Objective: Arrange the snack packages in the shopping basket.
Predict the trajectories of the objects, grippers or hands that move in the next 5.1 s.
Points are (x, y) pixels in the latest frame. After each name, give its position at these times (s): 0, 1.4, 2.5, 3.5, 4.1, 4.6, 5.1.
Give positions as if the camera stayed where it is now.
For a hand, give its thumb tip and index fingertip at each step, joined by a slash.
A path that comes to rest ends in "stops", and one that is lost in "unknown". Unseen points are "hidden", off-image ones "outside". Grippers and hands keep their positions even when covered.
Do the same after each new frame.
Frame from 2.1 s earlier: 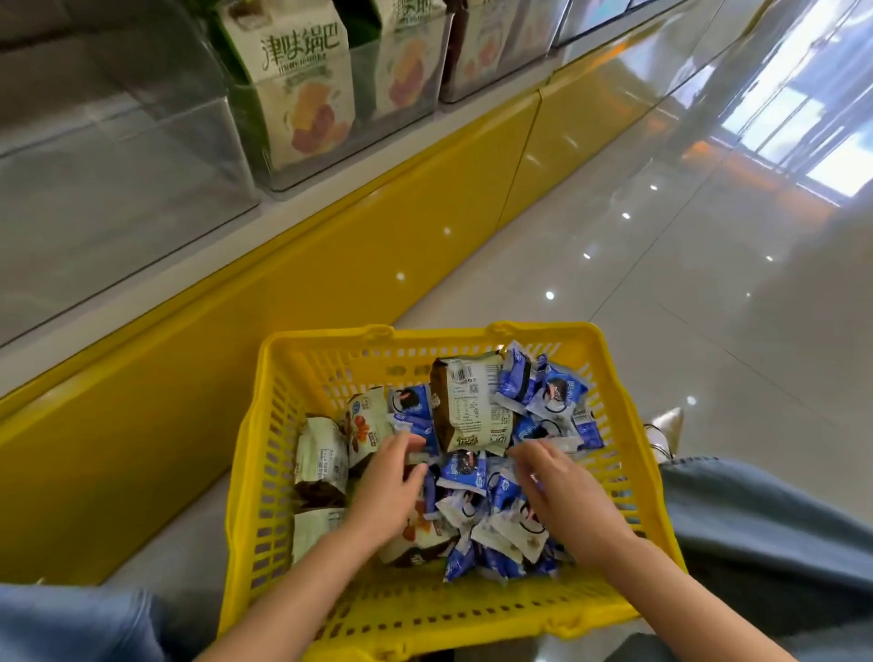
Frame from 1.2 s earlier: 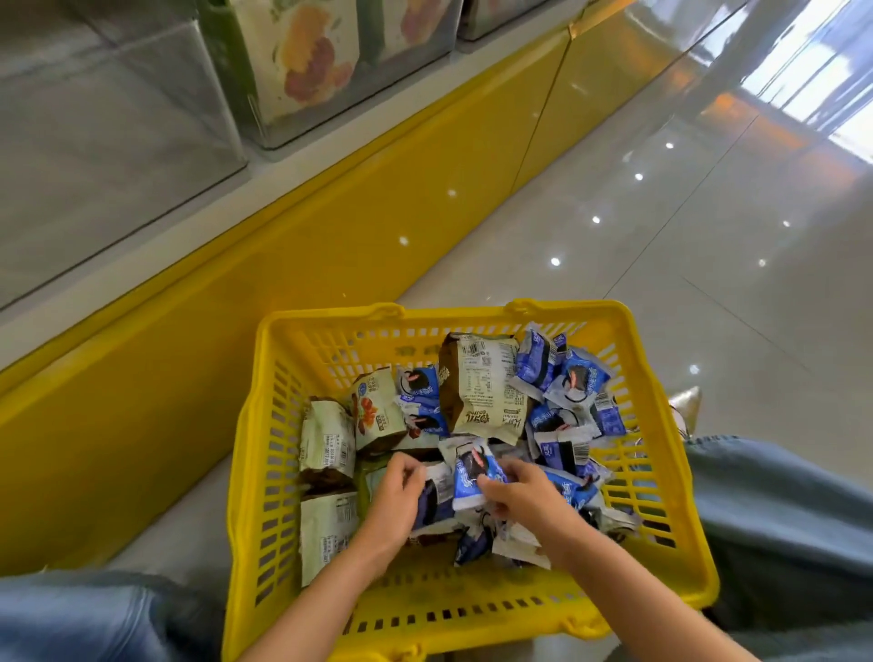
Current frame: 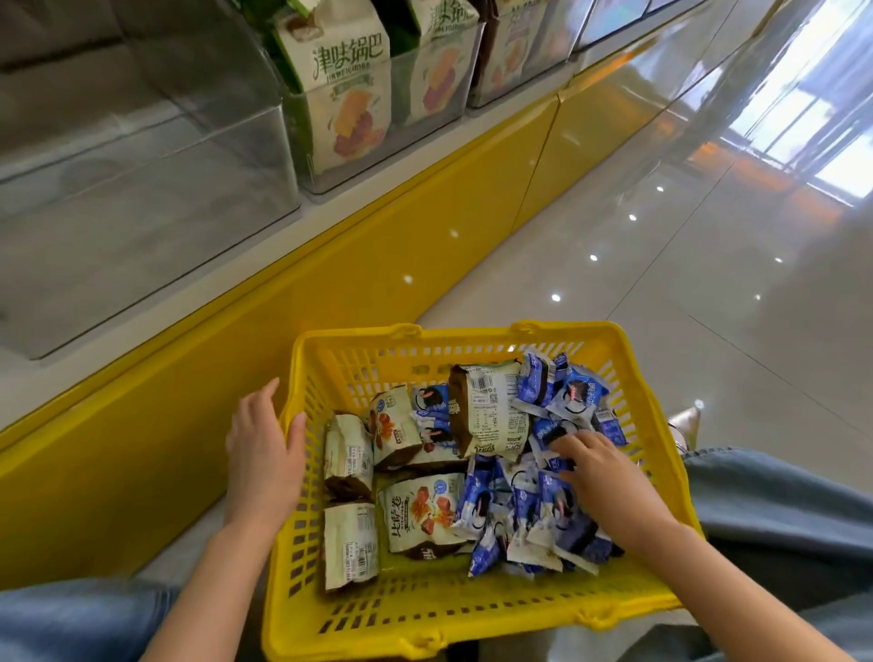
pale green and brown snack bag with barcode: (488, 410) (488, 410) (488, 410) (473, 429) (480, 437) (466, 431) (436, 475)
small blue and white cookie packet: (436, 440) (384, 451) (360, 455) hidden hidden hidden hidden
small blue and white cookie packet: (431, 401) (431, 401) (429, 432) (526, 391) hidden hidden hidden
left hand: (303, 412)/(281, 382) (387, 458)/(383, 437) (355, 444)/(354, 426) (451, 436)/(440, 411) (471, 417)/(436, 411) (461, 408)/(412, 387) (400, 415)/(406, 422)
right hand: (552, 462)/(542, 435) (401, 441)/(397, 443) (412, 453)/(433, 405) (534, 427)/(542, 382) (504, 406)/(528, 374) (561, 391)/(591, 351) (445, 456)/(448, 438)

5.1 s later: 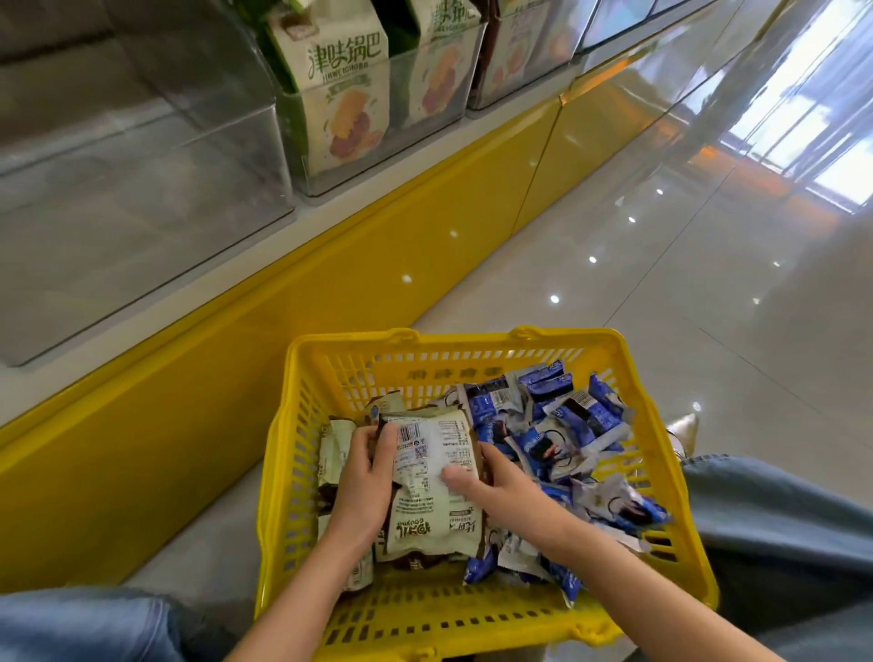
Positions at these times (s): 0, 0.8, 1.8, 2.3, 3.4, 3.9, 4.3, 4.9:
pale green and brown snack bag with barcode: (431, 485) (360, 429) (347, 424) (297, 413) (299, 408) (303, 407) (313, 414) (414, 459)
pale green pizza roll snack bag: (425, 526) (425, 526) (425, 526) (418, 539) (411, 530) (416, 528) (412, 532) (386, 546)
left hand: (395, 423)/(401, 430) (362, 448)/(331, 414) (336, 426)/(328, 410) (283, 425)/(272, 399) (289, 423)/(270, 396) (291, 423)/(271, 393) (303, 430)/(282, 399) (343, 475)/(333, 442)
right hand: (440, 467)/(444, 447) (490, 549)/(469, 529) (512, 409)/(508, 389) (413, 516)/(432, 486) (425, 514)/(441, 516) (421, 534)/(439, 501) (418, 550)/(439, 521) (417, 462)/(435, 440)

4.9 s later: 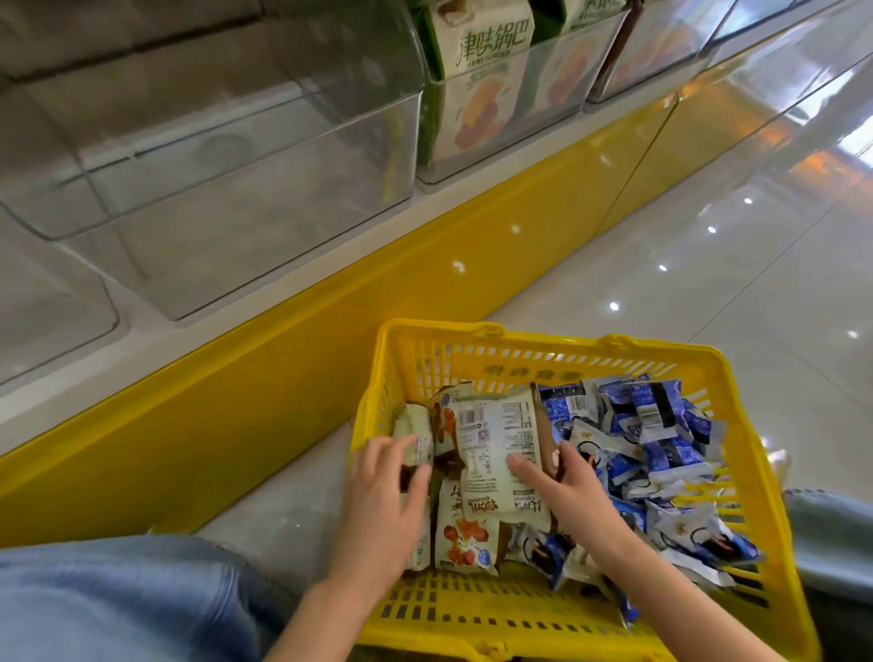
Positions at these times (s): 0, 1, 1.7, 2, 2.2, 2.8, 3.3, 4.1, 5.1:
yellow shopping basket: (570, 489) (563, 483) (562, 477) (561, 476) (562, 476) (561, 476) (561, 484) (525, 487) (525, 487)
pale green and brown snack bag with barcode: (501, 455) (473, 525) stops
pale green pizza roll snack bag: (504, 432) (504, 432) (504, 432) (504, 432) (495, 427) (506, 431) (432, 425) stops
left hand: (430, 460)/(419, 426) (369, 439)/(374, 449) (369, 440)/(374, 454) (369, 442)/(375, 453) (370, 439)/(373, 454) (369, 437)/(376, 449) (368, 417)/(375, 436) (572, 438)/(540, 409) (683, 527)/(666, 481)
right hand: (503, 458)/(516, 438) (403, 451)/(431, 425) (414, 449)/(430, 400) (408, 441)/(412, 421) (491, 430)/(494, 409) (509, 404)/(519, 404) (454, 447)/(457, 444) (621, 412)/(668, 377) (706, 549)/(729, 487)

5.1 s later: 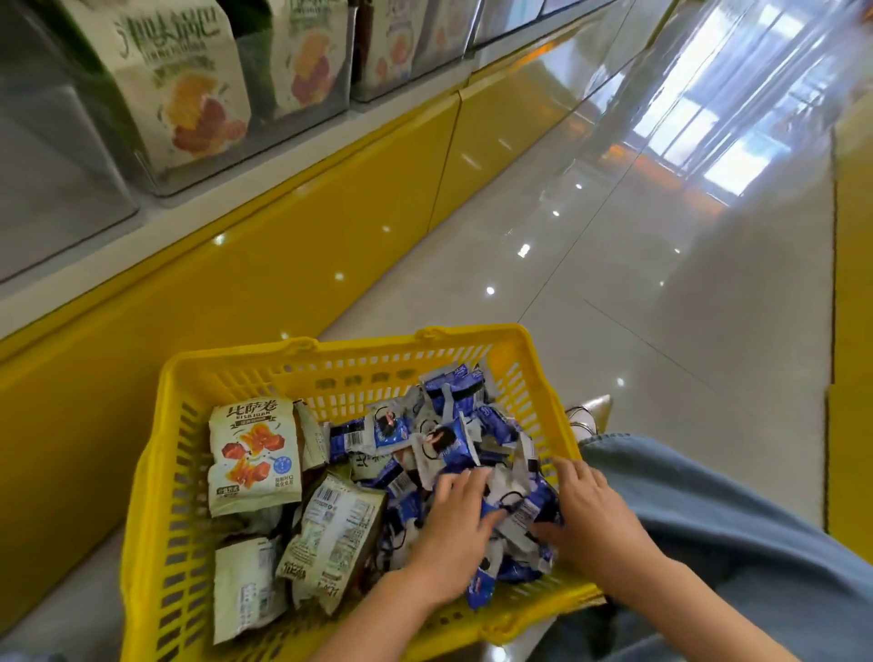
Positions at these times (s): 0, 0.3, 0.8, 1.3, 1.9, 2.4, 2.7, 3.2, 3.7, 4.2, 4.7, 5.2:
small blue and white cookie packet: hidden hidden (460, 395) (462, 398) (531, 431) hidden hidden hidden hidden hidden hidden hidden
small blue and white cookie packet: hidden hidden hidden (440, 440) (428, 452) (428, 473) (428, 487) hidden hidden hidden hidden hidden
left hand: (503, 497)/(489, 457) (502, 534)/(498, 494) (401, 431)/(382, 408) (455, 427)/(431, 411) (422, 452)/(427, 425) (474, 499)/(470, 479) (397, 436)/(398, 418) (397, 435)/(373, 414) (381, 420)/(377, 417) (413, 510)/(422, 502) (388, 412)/(388, 402) (380, 416)/(381, 428)
right hand: (523, 511)/(537, 448) (470, 495)/(469, 456) (457, 424)/(481, 381) (447, 402)/(477, 378) (496, 450)/(543, 388) (467, 508)/(464, 451) (476, 429)/(493, 383) (417, 419)/(456, 393) (418, 421)/(427, 396) (446, 556)/(428, 493) (454, 402)/(466, 391) (468, 395)/(472, 397)

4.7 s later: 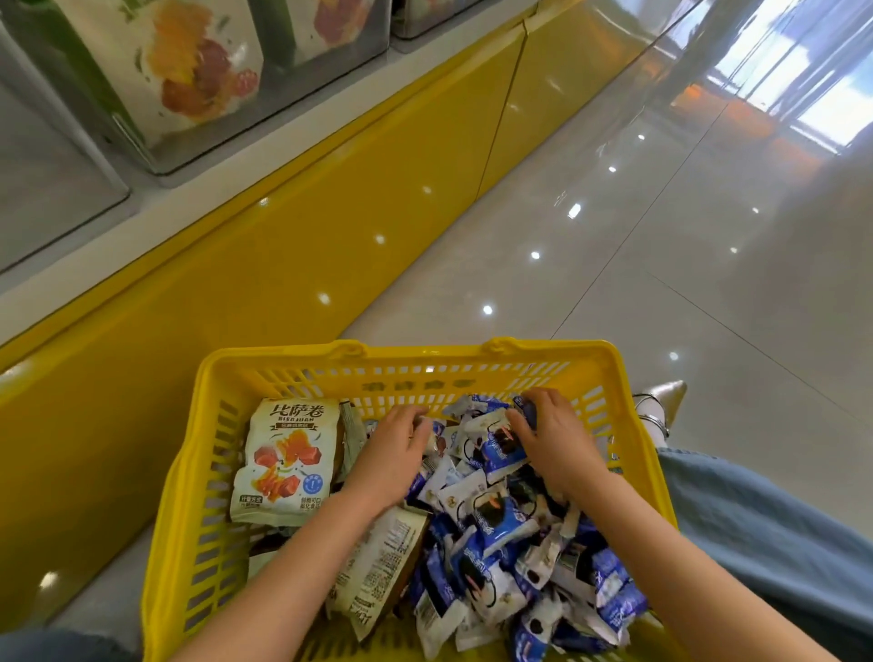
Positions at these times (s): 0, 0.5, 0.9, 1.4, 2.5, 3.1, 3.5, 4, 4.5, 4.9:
yellow shopping basket: (415, 521) (415, 521) (415, 521) (415, 521) (415, 521) (452, 521) (455, 509) (454, 511) (456, 514) (430, 521)
pale green and brown snack bag with barcode: (378, 568) (378, 568) (378, 568) (378, 568) (378, 568) (378, 568) (378, 568) (346, 570) (333, 577) (362, 584)
pale green pizza roll snack bag: hidden hidden hidden hidden (379, 485) (285, 460) (296, 424) stops
left hand: (431, 416)/(431, 402) (422, 413)/(422, 427) (444, 435)/(433, 458) (429, 447)/(423, 452) (353, 456)/(357, 425) (199, 481)/(192, 459) (193, 459)/(210, 460) (199, 457)/(207, 490) (200, 456)/(206, 488) (331, 451)/(345, 434)
right hand: (507, 408)/(519, 393) (520, 395)/(525, 395) (524, 416)/(524, 416) (542, 423)/(527, 422) (438, 491)/(450, 489) (301, 432)/(338, 415) (347, 426)/(365, 403) (356, 551)/(368, 503) (347, 538)/(338, 502) (418, 457)/(438, 414)

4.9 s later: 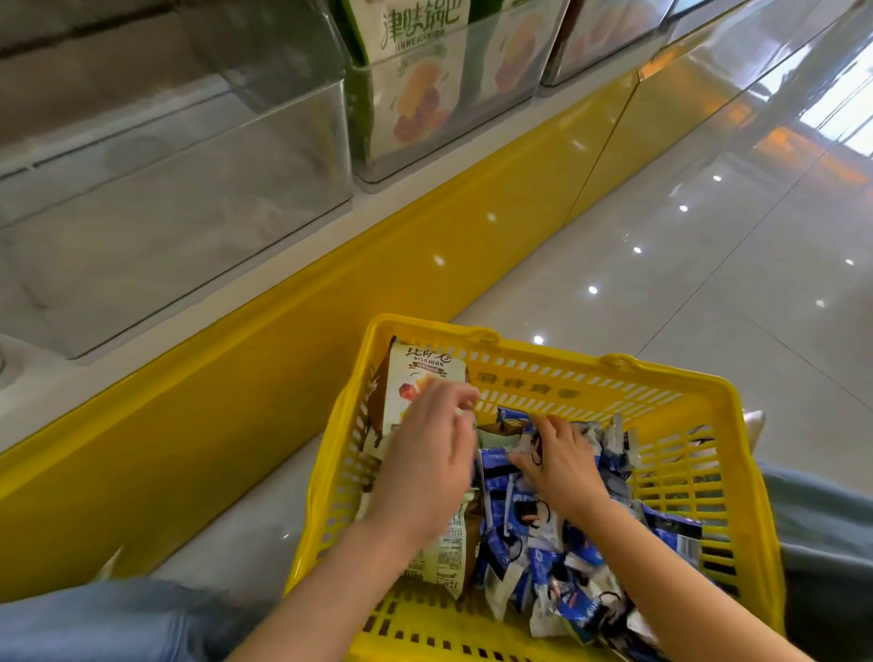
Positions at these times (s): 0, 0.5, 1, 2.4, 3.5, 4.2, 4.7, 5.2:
pale green pizza roll snack bag: hidden (527, 444) (532, 430) (406, 524) stops
bunch of blue and white cookie packets: hidden hidden hidden hidden (524, 459) (513, 468) (497, 492) (583, 452)
left hand: (477, 409)/(489, 397) (533, 435)/(508, 410) (527, 426)/(512, 395) (406, 458)/(417, 437) (533, 466)/(510, 442) (538, 460)/(519, 436) (517, 490)/(495, 448) (604, 436)/(555, 413)
right hand: (511, 447)/(529, 412) (593, 449)/(618, 424) (604, 442)/(622, 421) (525, 471)/(530, 445) (596, 422)/(598, 427) (562, 440)/(553, 434) (517, 483)/(527, 470) (659, 440)/(665, 423)

